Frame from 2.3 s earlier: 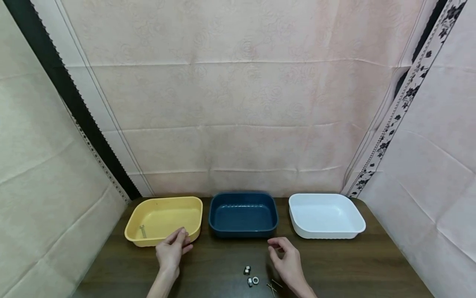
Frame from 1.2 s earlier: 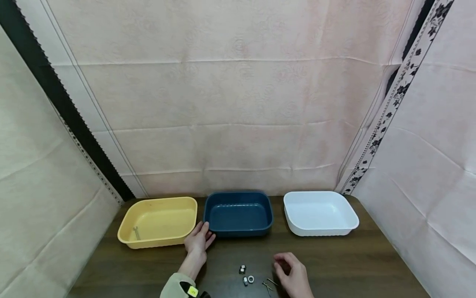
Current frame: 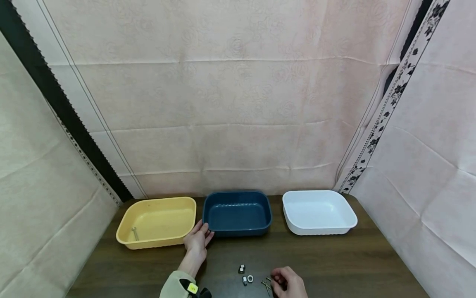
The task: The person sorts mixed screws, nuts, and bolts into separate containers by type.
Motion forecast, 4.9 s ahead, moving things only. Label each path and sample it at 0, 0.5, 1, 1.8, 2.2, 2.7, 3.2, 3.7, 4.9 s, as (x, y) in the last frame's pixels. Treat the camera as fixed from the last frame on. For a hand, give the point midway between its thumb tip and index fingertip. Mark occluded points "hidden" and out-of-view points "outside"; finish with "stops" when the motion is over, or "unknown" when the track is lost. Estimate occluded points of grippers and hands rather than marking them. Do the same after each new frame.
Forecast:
thin metal screw: (270, 281) (271, 280) (270, 279) (267, 250) (260, 240) (253, 226) (246, 217) (243, 215) hidden
right hand: (270, 278) (269, 282) (270, 279) (267, 252) (261, 243) (252, 227) (245, 219) (241, 216) (254, 224)

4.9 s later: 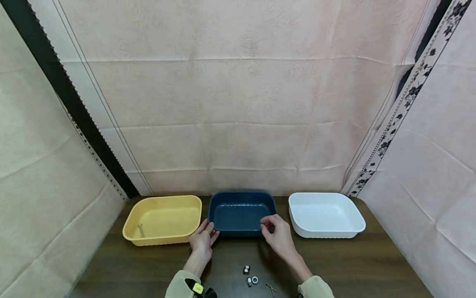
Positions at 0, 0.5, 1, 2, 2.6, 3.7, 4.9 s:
right hand: (260, 225) (264, 239) (266, 253) (272, 279) (271, 282) (268, 283) (274, 275)

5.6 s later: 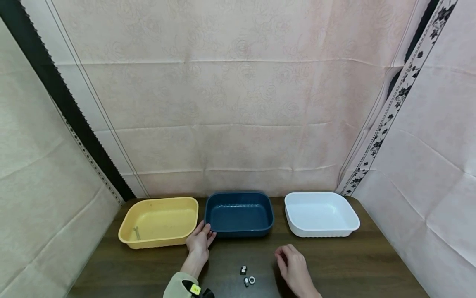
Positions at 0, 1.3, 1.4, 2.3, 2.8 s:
thin metal screw: hidden (258, 220) (256, 218) (248, 212) (246, 210)
right hand: (274, 255) (256, 222) (255, 221) (247, 212) (245, 211)

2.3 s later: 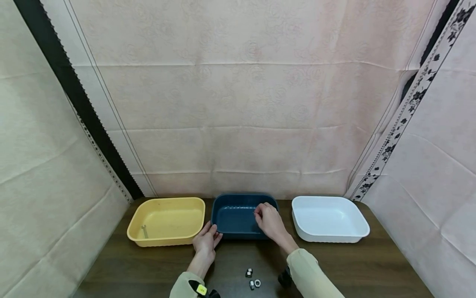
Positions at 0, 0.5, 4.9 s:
thin metal screw: (255, 214) (253, 212) (254, 223)
right hand: (254, 214) (252, 212) (288, 289)

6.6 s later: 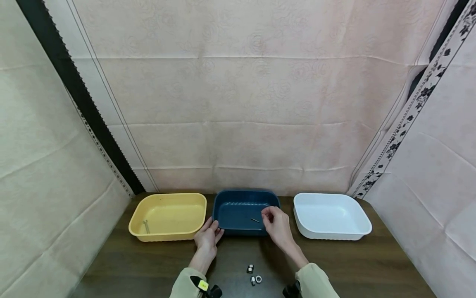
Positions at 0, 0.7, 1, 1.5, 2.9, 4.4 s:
left hand: (213, 219) (213, 219) (213, 219) (213, 219) (227, 249) (248, 263)
right hand: (260, 215) (254, 215) (254, 215) (269, 215) (358, 219) (368, 229)

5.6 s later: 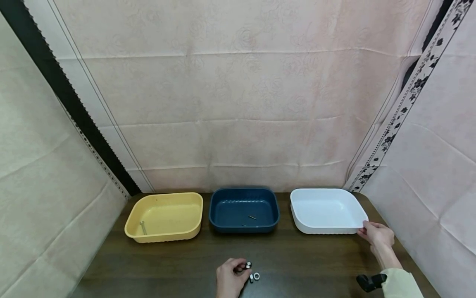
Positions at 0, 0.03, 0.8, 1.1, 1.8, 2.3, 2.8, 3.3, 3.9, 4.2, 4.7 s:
silver hex nut: (248, 267) (248, 267) (248, 267) (247, 266) (246, 255) (258, 241) (275, 228) (286, 218) (301, 214) (305, 214) (311, 217)
left hand: (249, 267) (249, 267) (248, 267) (247, 267) (245, 254) (258, 241) (274, 228) (285, 217) (299, 211) (303, 212) (310, 216)

